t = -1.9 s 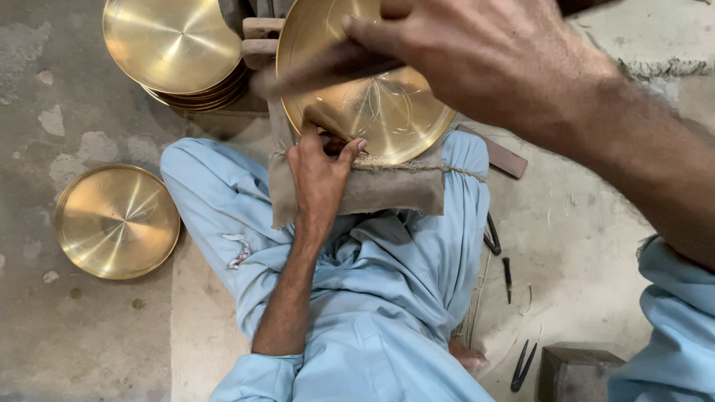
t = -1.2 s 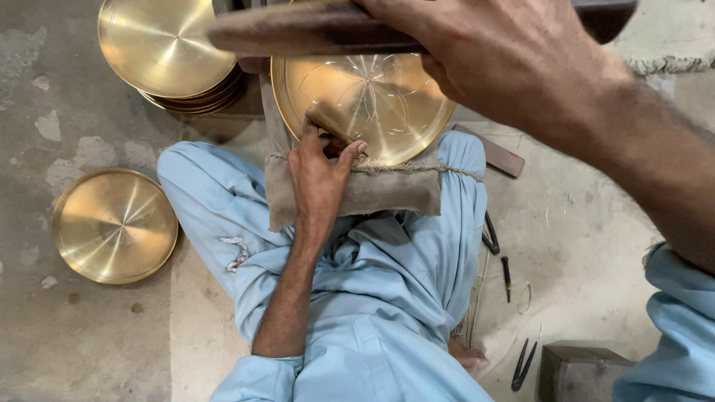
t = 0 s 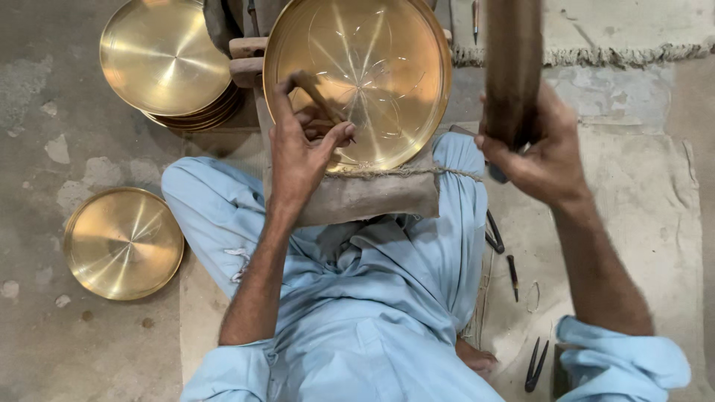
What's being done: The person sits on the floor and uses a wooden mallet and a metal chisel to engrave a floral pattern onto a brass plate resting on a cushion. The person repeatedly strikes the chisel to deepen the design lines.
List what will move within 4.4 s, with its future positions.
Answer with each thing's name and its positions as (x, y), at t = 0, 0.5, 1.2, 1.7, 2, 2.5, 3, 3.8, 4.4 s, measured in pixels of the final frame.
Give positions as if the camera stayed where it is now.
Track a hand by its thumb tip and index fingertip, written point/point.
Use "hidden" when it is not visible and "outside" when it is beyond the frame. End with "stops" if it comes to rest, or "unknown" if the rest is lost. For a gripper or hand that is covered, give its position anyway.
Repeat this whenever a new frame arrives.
wooden mallet stick: (512, 78) (517, 134) (550, 82) (551, 68) (552, 75) (527, 101) (533, 102) (549, 89) (525, 117)
metal engraving chisel: (324, 105) (409, 98) (418, 97) (420, 97) (418, 102) (390, 89) (422, 103) (425, 106) (425, 112)
left hand: (343, 123)/(307, 81) (406, 125)/(410, 74) (406, 123)/(419, 83) (409, 125)/(420, 88) (404, 127)/(419, 88) (390, 115)/(389, 74) (410, 130)/(424, 86) (405, 133)/(426, 91) (407, 139)/(427, 97)
right hand: (474, 134)/(487, 96) (465, 179)/(478, 165) (548, 129)/(556, 68) (549, 116)/(552, 53) (553, 114)/(562, 45) (538, 145)/(549, 105) (533, 144)/(554, 94) (547, 137)/(557, 81) (545, 147)/(547, 90)

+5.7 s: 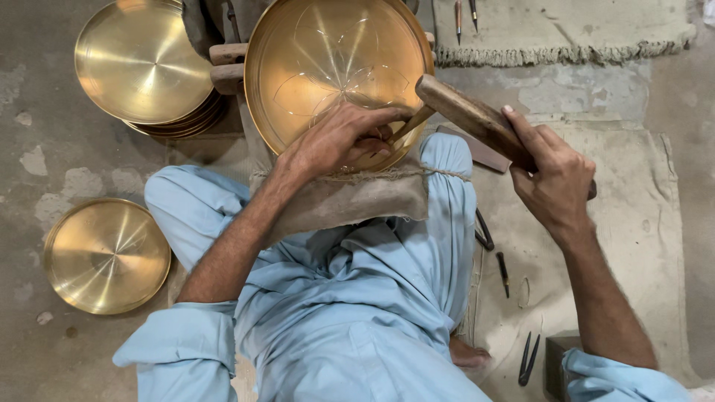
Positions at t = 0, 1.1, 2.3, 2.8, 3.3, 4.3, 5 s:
wooden mallet stick: (500, 134) (505, 140) (479, 166) (476, 172) (483, 174) (488, 165) (482, 158)
metal engraving chisel: (409, 126) (406, 138) (400, 148) (397, 151) (395, 155) (388, 151) (383, 143)
left hand: (386, 151)/(410, 115) (378, 156)/(405, 124) (371, 166)/(397, 137) (367, 165)/(394, 139) (359, 162)/(391, 140) (353, 154)/(384, 135) (357, 158)/(377, 132)
right hand: (514, 159)/(519, 106) (501, 171)/(514, 124) (484, 188)/(504, 147) (478, 192)/(495, 152) (477, 192)/(496, 154) (470, 196)/(490, 154) (467, 194)/(485, 148)

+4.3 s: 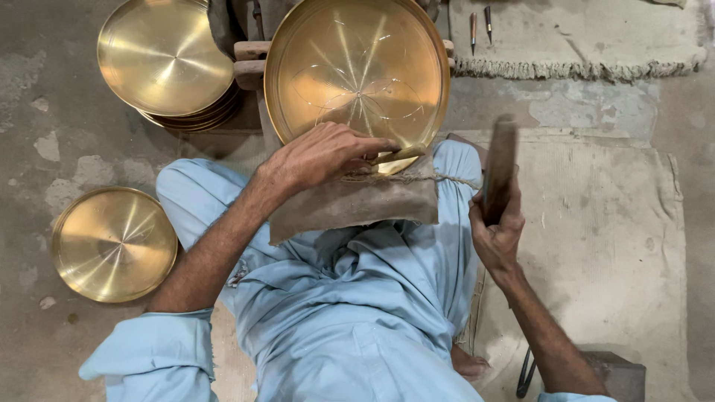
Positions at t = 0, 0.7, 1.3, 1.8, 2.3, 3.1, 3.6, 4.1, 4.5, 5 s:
wooden mallet stick: (498, 174) (492, 167) (414, 279) (412, 283) (412, 283) (412, 283) (413, 284) (427, 268) (467, 131) (423, 60)
metal engraving chisel: (398, 155) (393, 147) (214, 73) (284, 53) (420, 4) (222, 119) (299, 108) (281, 107) (304, 108) (304, 105)
engraved brass plate: (357, 89) (357, 89) (357, 89) (393, 52) outside (340, 83) stops
left hand: (363, 157)/(395, 139) (367, 161)/(389, 136) (240, 64)/(245, 72) (317, 36)/(308, 56) outside (255, 105)/(249, 96) (312, 126)/(294, 93) (307, 129)/(261, 90) (323, 128)/(289, 87) (327, 121)/(295, 82)
right hand: (476, 205)/(499, 164) (474, 202)/(494, 158) (423, 273)/(416, 253) (462, 65)/(452, 68) outside (427, 116)/(428, 111) (417, 288)/(407, 260) (436, 284)/(429, 255) (485, 179)/(488, 130) (455, 93)/(432, 30)

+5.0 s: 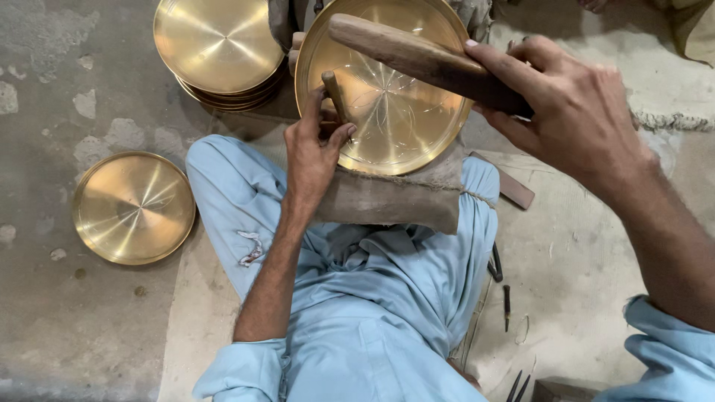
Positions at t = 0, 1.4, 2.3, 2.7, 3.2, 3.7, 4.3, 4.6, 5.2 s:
wooden mallet stick: (469, 76) (459, 48) (442, 42) (428, 42) (431, 35) (422, 33) (420, 60) (414, 60) (411, 58)
metal engraving chisel: (338, 103) (336, 109) (335, 115) (335, 117) (336, 118) (337, 116) (338, 120) stops
left hand: (357, 121)/(334, 79) (354, 126)/(331, 103) (353, 134)/(317, 102) (354, 131)/(327, 107) (353, 133)/(328, 108) (354, 135)/(325, 105) (358, 137)/(328, 109) (359, 137)/(331, 111) (362, 139)/(329, 116)
right hand: (488, 112)/(477, 50) (449, 46)/(405, 16) (447, 25)/(398, 6) (435, 61)/(395, 4) (454, 60)/(424, 6) (438, 42)/(394, 2) (434, 46)/(397, 16) (445, 44)/(404, 30) (438, 47)/(396, 33)

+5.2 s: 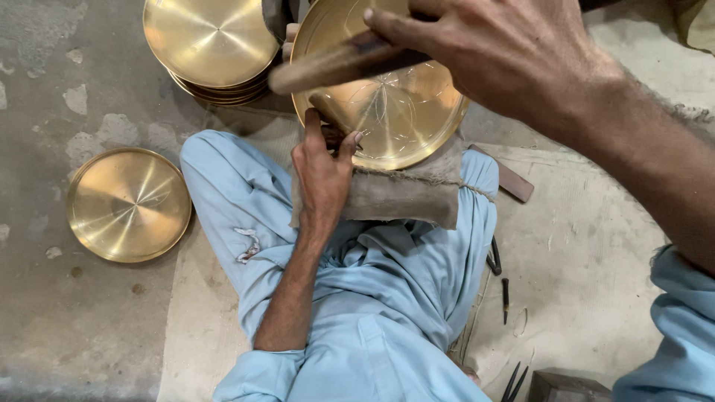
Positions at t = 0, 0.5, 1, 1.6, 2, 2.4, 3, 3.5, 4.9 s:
wooden mallet stick: (408, 50) (397, 64) (398, 68) (411, 60) (401, 57) (391, 72) (398, 52) (446, 57) (553, 100)
metal engraving chisel: (334, 118) (335, 122) (335, 125) (337, 130) (338, 133) (340, 132) (343, 128) (337, 120) (424, 102)
left hand: (359, 133)/(325, 109) (359, 137)/(325, 114) (364, 140)/(328, 118) (363, 143)/(328, 118) (364, 144)/(330, 120) (366, 144)/(332, 122) (368, 145)/(334, 120) (355, 133)/(336, 109) (413, 125)/(430, 85)
right hand: (436, 38)/(392, 24) (423, 45)/(376, 25) (431, 51)/(384, 32) (429, 49)/(381, 24) (418, 58)/(368, 32) (421, 54)/(370, 32) (417, 46)/(370, 16) (454, 60)/(418, 26) (547, 151)/(561, 98)

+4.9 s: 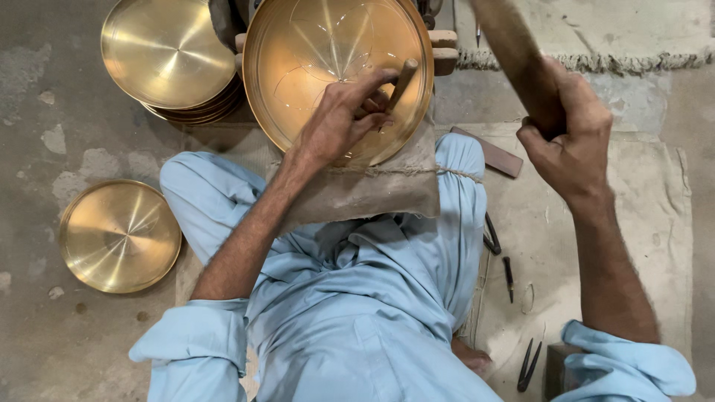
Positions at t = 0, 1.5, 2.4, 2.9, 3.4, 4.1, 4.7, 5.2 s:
wooden mallet stick: (527, 69) (518, 85) (518, 98) (537, 81) (535, 97) (500, 127) (507, 118) (521, 112)
metal engraving chisel: (398, 92) (405, 97) (404, 101) (406, 107) (411, 116) (407, 120) (406, 112) (407, 113)
left hand: (390, 116)/(401, 73) (390, 125)/(407, 76) (387, 131)/(406, 84) (387, 133)/(409, 88) (384, 141)/(413, 98) (379, 143)/(412, 105) (385, 138)/(408, 96) (384, 139)/(411, 93)
right hand: (529, 123)/(535, 67) (543, 128)/(544, 71) (529, 131)/(530, 72) (537, 137)/(549, 81) (520, 154)/(534, 99) (518, 164)/(527, 112) (517, 162)/(531, 109) (534, 158)/(548, 103)

